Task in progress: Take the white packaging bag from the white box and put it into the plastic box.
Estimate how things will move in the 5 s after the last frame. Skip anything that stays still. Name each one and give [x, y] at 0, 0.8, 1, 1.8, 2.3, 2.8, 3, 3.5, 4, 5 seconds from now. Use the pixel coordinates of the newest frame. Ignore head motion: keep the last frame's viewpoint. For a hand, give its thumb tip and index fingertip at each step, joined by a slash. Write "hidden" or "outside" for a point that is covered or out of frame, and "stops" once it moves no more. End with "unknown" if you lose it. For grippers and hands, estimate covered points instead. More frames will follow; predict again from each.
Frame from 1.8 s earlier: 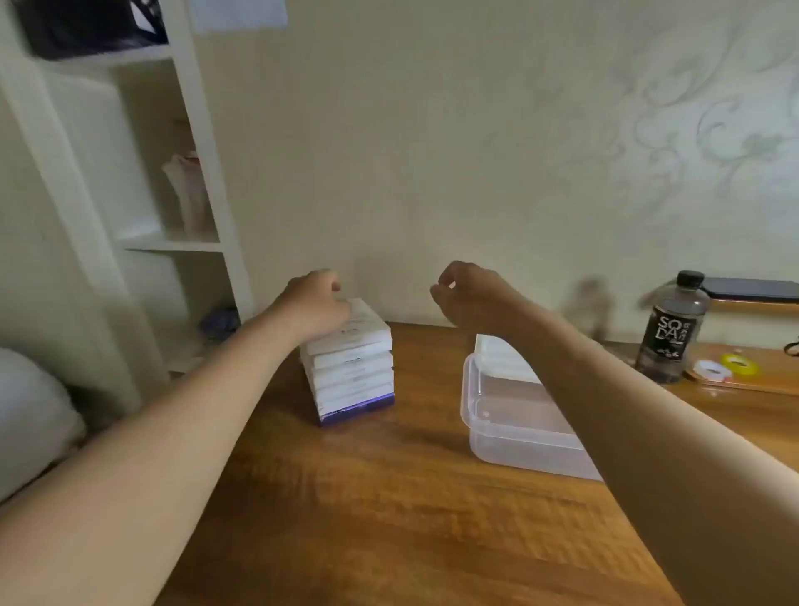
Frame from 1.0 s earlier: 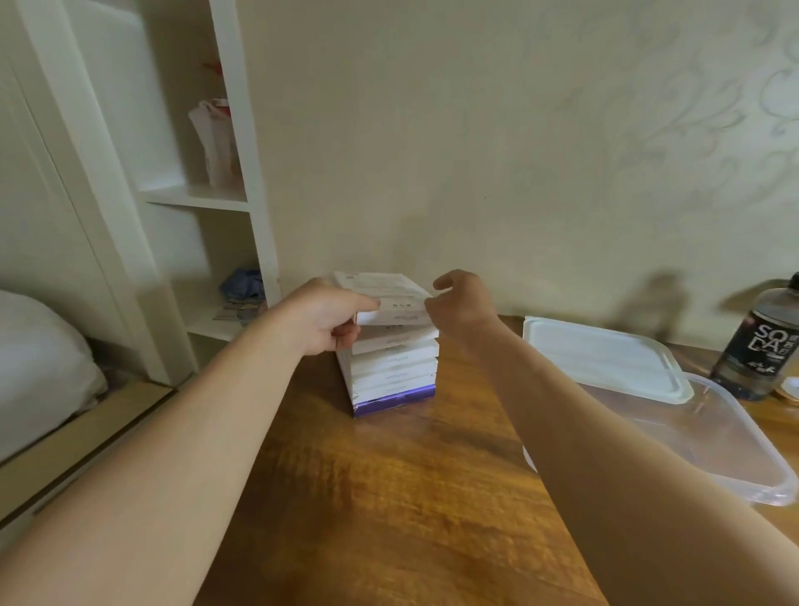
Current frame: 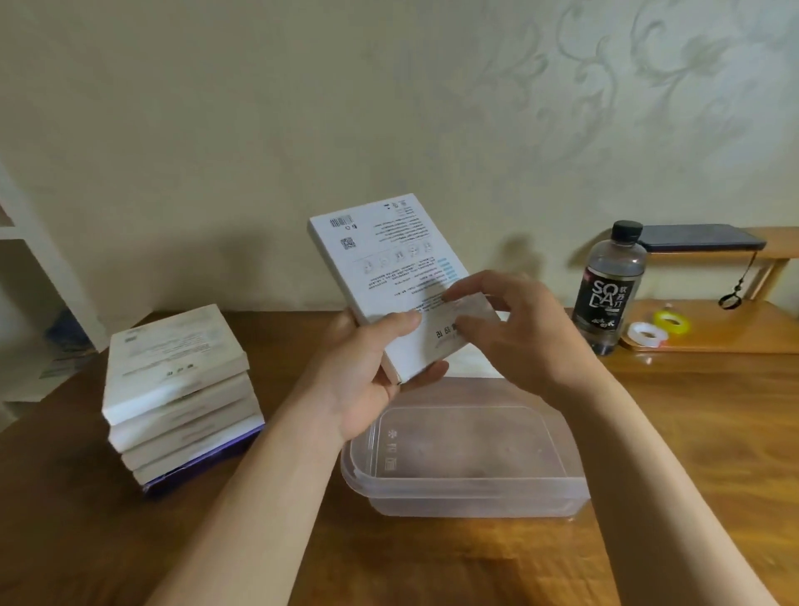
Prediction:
white printed cardboard box: [398, 280] [393, 289] [389, 291] [370, 280] [365, 279] [365, 271] [371, 272] [377, 276] [384, 290] [401, 304]
left hand: [423, 317]/[418, 277] [420, 318]/[423, 286] [419, 313]/[419, 285] [389, 298]/[381, 271] [381, 294]/[372, 268] [392, 294]/[383, 265] [399, 297]/[390, 267] [404, 301]/[393, 271] [399, 291]/[403, 275] [384, 282]/[416, 294]
right hand: [459, 312]/[440, 296] [435, 314]/[430, 314] [445, 309]/[438, 312] [457, 303]/[456, 314] [467, 312]/[463, 320] [455, 297]/[455, 263] [453, 309]/[440, 270] [458, 305]/[442, 275] [464, 309]/[451, 273] [475, 285]/[475, 273]

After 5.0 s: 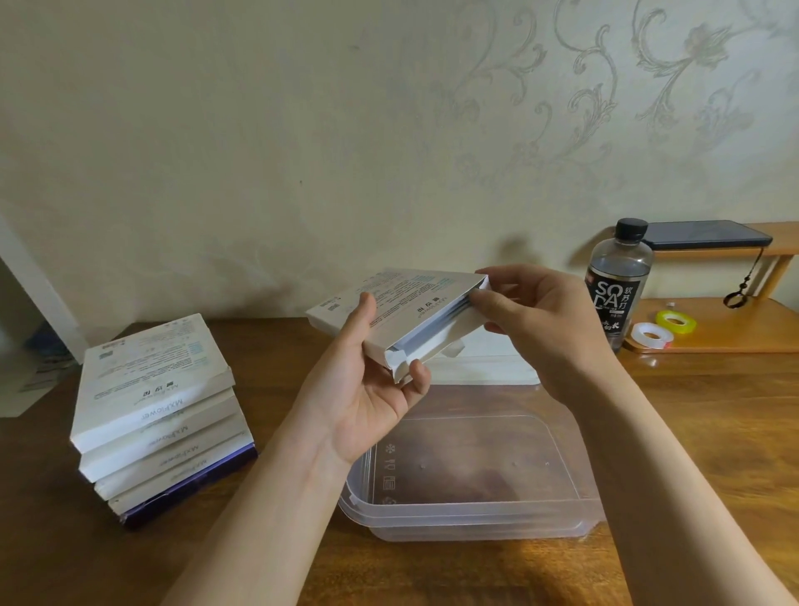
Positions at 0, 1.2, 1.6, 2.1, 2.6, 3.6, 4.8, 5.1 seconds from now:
white printed cardboard box: [397, 312] [395, 297] [378, 295] [358, 292] [352, 286] [429, 291] [379, 319] [390, 319]
white sachet with teal label: hidden hidden hidden hidden hidden hidden [494, 285] [514, 273]
left hand: [378, 290]/[412, 301] [373, 284]/[419, 289] [364, 293]/[403, 293] [353, 297]/[393, 290] [380, 300]/[375, 266] [350, 301]/[372, 284] [350, 333]/[348, 307] [364, 331]/[360, 310]
right hand: [476, 290]/[475, 277] [496, 261]/[500, 255] [402, 346]/[393, 343] [385, 348]/[397, 354] [435, 302]/[434, 323] [499, 297]/[512, 314] [531, 266]/[544, 238] [568, 258]/[549, 252]

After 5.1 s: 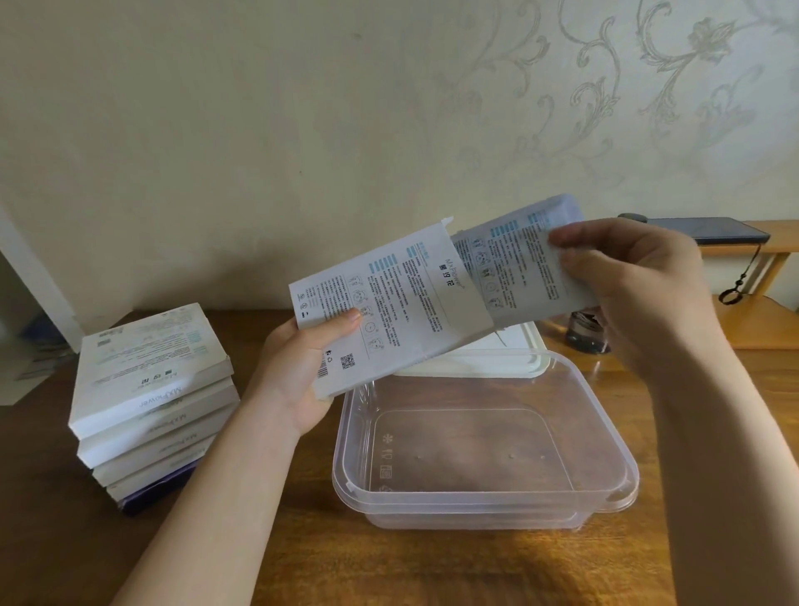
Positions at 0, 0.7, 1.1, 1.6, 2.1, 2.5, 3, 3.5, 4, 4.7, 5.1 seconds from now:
white printed cardboard box: [390, 310] [357, 305] [364, 283] [369, 282] [372, 284] [375, 284] [378, 285] [399, 292] [412, 307] [408, 314] [412, 316]
white sachet with teal label: [514, 265] [538, 310] [447, 404] [421, 446] [425, 459] [422, 461] [421, 460] stops
left hand: [363, 321]/[359, 300] [334, 311]/[319, 296] [342, 299]/[333, 296] [349, 300]/[336, 297] [352, 303]/[337, 298] [355, 301]/[335, 297] [356, 302]/[338, 298] [375, 306]/[360, 290] [380, 319]/[365, 292] [384, 326]/[368, 299] [381, 329]/[374, 303]
right hand: [568, 251]/[549, 244] [541, 252]/[551, 254] [439, 336]/[438, 340] [417, 414]/[399, 369] [423, 487]/[393, 407] [424, 472]/[374, 424] [412, 476]/[392, 434] [466, 339]/[464, 345] [493, 303]/[484, 298] [481, 312]/[471, 307] [480, 302]/[480, 306]

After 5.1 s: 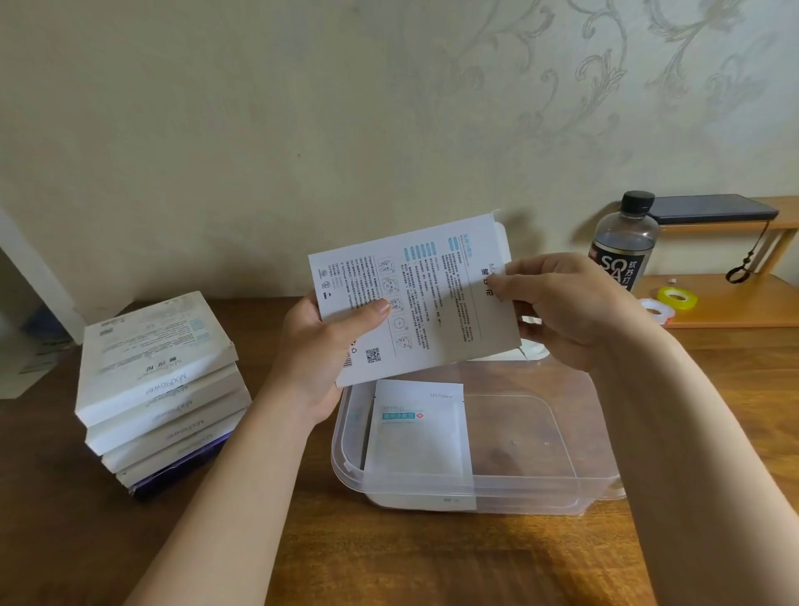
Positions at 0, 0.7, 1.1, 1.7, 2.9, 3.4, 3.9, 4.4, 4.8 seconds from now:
white printed cardboard box: [417, 299] [400, 296] [391, 289] [403, 301] [413, 287] [419, 290] stops
white sachet with teal label: hidden [513, 272] [523, 263] [568, 252] [527, 435] [524, 444] stops
left hand: [386, 312]/[378, 286] [369, 307]/[365, 281] [358, 299]/[354, 276] [373, 307]/[370, 284] [396, 296]/[379, 280] [401, 300]/[385, 284] stops
right hand: [486, 283]/[486, 287] [529, 231]/[539, 239] [577, 250]/[553, 202] [584, 215]/[598, 223] [535, 377]/[520, 346] [506, 486]/[479, 402] [509, 455]/[475, 400] [501, 450]/[485, 412] [455, 453]/[512, 449]

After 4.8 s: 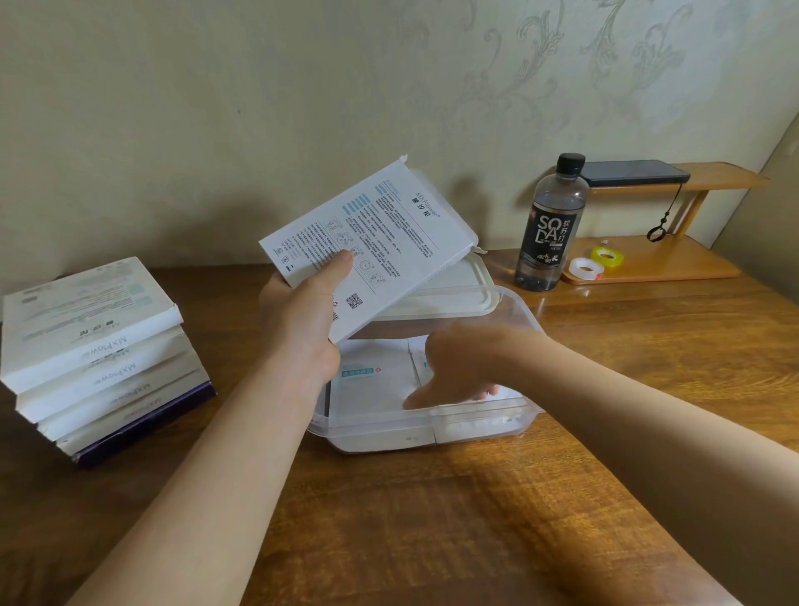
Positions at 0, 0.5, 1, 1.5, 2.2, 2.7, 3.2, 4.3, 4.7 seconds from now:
white printed cardboard box: [371, 249] [371, 250] [374, 249] [372, 249] [372, 249] [369, 238] [374, 255] [336, 264] [330, 243]
white sachet with teal label: hidden hidden hidden hidden hidden hidden hidden [459, 240] [461, 177]
left hand: [354, 257]/[336, 242] [354, 258]/[339, 242] [356, 259]/[340, 243] [355, 260]/[338, 244] [355, 259]/[338, 243] [347, 250]/[334, 235] [351, 266]/[343, 242] [303, 270]/[312, 249] [310, 254]/[304, 240]
right hand: [406, 399]/[457, 391] [429, 388]/[440, 399] [431, 430]/[435, 370] [438, 408]/[461, 387] [458, 415]/[442, 363] [450, 395]/[440, 345] [471, 231]/[459, 228] [480, 212]/[479, 188] [507, 207]/[467, 170]

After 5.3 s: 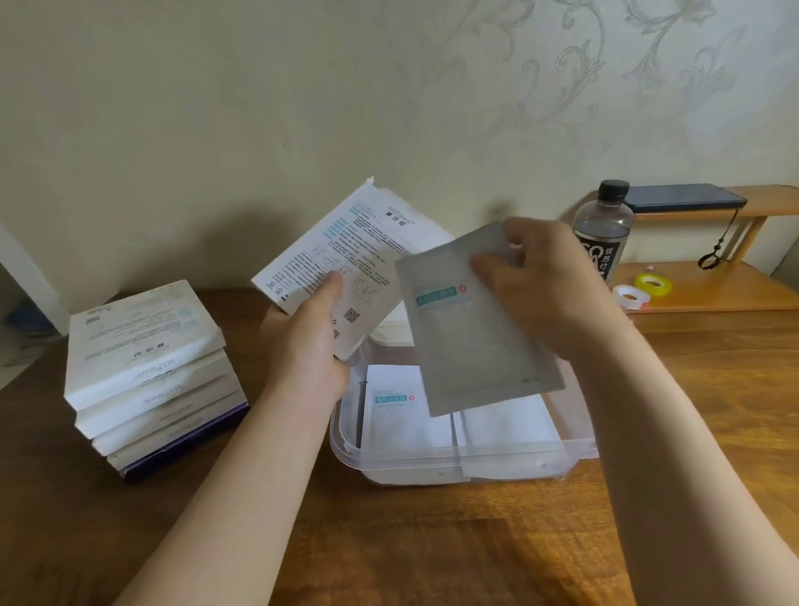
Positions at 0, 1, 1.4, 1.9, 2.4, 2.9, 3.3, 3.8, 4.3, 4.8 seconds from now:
white printed cardboard box: [355, 266] [388, 264] [386, 264] [387, 264] [392, 263] [408, 280] [411, 298] [401, 292] [376, 284] [351, 266]
white sachet with teal label: [477, 319] [422, 417] [420, 420] [412, 421] stops
white sachet with teal label: hidden hidden hidden hidden hidden hidden hidden hidden [500, 274] [496, 221]
left hand: [345, 273]/[324, 269] [367, 278]/[354, 270] [365, 274]/[352, 269] [365, 276]/[350, 269] [367, 276]/[357, 267] [383, 289]/[369, 268] [381, 303]/[377, 273] [369, 300]/[366, 270] [343, 295]/[340, 267] [319, 276]/[313, 258]
right hand: [478, 256]/[491, 271] [439, 425]/[454, 400] [421, 477]/[397, 382] [407, 451]/[384, 374] [400, 432]/[389, 365] [494, 274]/[488, 273] [471, 301]/[462, 301] [457, 293]/[472, 302] [504, 259]/[526, 255] [575, 242]/[520, 204]

